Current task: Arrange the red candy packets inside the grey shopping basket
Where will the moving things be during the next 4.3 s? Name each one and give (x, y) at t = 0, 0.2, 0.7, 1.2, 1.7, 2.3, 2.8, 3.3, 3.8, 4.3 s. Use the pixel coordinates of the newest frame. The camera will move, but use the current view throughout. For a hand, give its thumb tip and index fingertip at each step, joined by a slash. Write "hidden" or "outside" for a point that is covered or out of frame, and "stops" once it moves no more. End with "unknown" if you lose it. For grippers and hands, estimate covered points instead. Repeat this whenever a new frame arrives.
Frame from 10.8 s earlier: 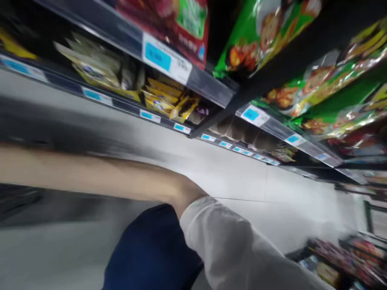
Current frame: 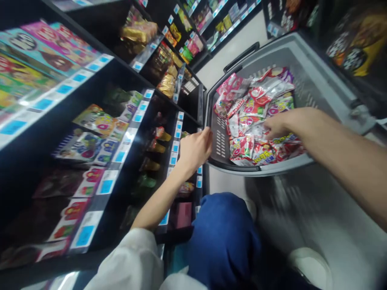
red QQ candy packet: (253, 110) (253, 110) (256, 116) (254, 116) (260, 128) (242, 122) (251, 113) (258, 114) (259, 120) (261, 119)
left hand: (211, 135)/(207, 138) (235, 116)/(238, 109) (251, 124)/(257, 110) (245, 124)/(257, 101) (247, 135)/(265, 119) (255, 111)/(259, 104) (247, 85)/(252, 82) (254, 101)/(255, 94) (256, 105)/(259, 98) (256, 109)/(261, 97)
right hand: (264, 136)/(271, 133) (263, 138)/(267, 133) (262, 170)/(264, 168) (252, 160)/(251, 159) (254, 160)/(252, 159) (245, 134)/(246, 131) (245, 114)/(252, 104) (256, 97)/(263, 96) (260, 101)/(264, 98) (265, 97)/(269, 96)

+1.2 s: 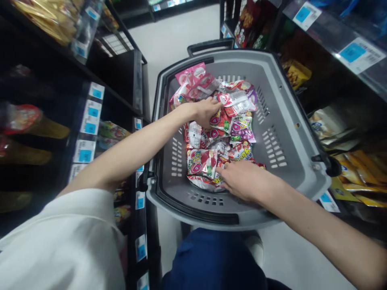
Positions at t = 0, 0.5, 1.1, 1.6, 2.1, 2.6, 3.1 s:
red QQ candy packet: (220, 122) (227, 138) (221, 135) (238, 128) (245, 131) (245, 138) (246, 137)
left hand: (211, 130)/(224, 106) (214, 143)/(231, 128) (241, 126)/(243, 116) (243, 89)/(241, 85) (245, 114)/(241, 103) (246, 120)/(249, 112) (247, 126)/(250, 111)
right hand: (226, 180)/(221, 175) (228, 180)/(222, 175) (225, 151)/(223, 146) (235, 130)/(240, 116) (255, 113)/(256, 111) (253, 117)/(253, 113) (256, 113)/(256, 112)

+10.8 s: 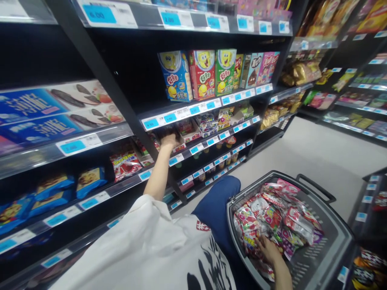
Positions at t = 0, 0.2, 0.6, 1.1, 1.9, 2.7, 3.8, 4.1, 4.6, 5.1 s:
pink and white candy packet: hidden hidden hidden hidden (269, 253) (278, 255) (294, 221) (295, 216) (281, 210) (288, 217)
left hand: (180, 144)/(175, 139) (179, 144)/(176, 139) (184, 130)/(180, 130) (254, 194)/(256, 195) (262, 205)/(272, 210) (265, 207)/(270, 214) (276, 223)/(278, 229) (285, 201)/(289, 199) (282, 196)/(279, 193) (283, 202)/(283, 201)
right hand: (257, 239)/(257, 241) (258, 240)/(257, 242) (261, 241)/(261, 243) (267, 242)/(267, 241) (268, 256)/(265, 257) (272, 266)/(271, 269) (295, 231)/(297, 231) (293, 225)/(312, 232) (277, 218)/(287, 225) (291, 223)/(298, 228)

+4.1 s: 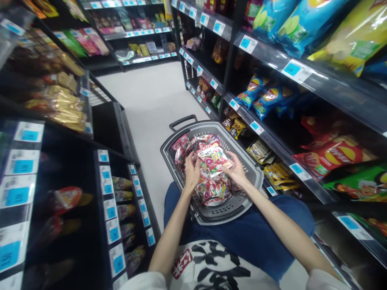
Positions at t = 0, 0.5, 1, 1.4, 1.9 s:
pink and white candy packet: (213, 159) (206, 167) (213, 166) (211, 166) (209, 165)
left hand: (199, 160)/(197, 153) (194, 160)/(190, 158) (200, 164)/(198, 160) (199, 163)/(199, 165) (195, 166)/(199, 164)
right hand: (221, 168)/(225, 153) (213, 177)/(216, 166) (219, 168)/(221, 161) (219, 165)/(221, 160) (217, 172)/(218, 176)

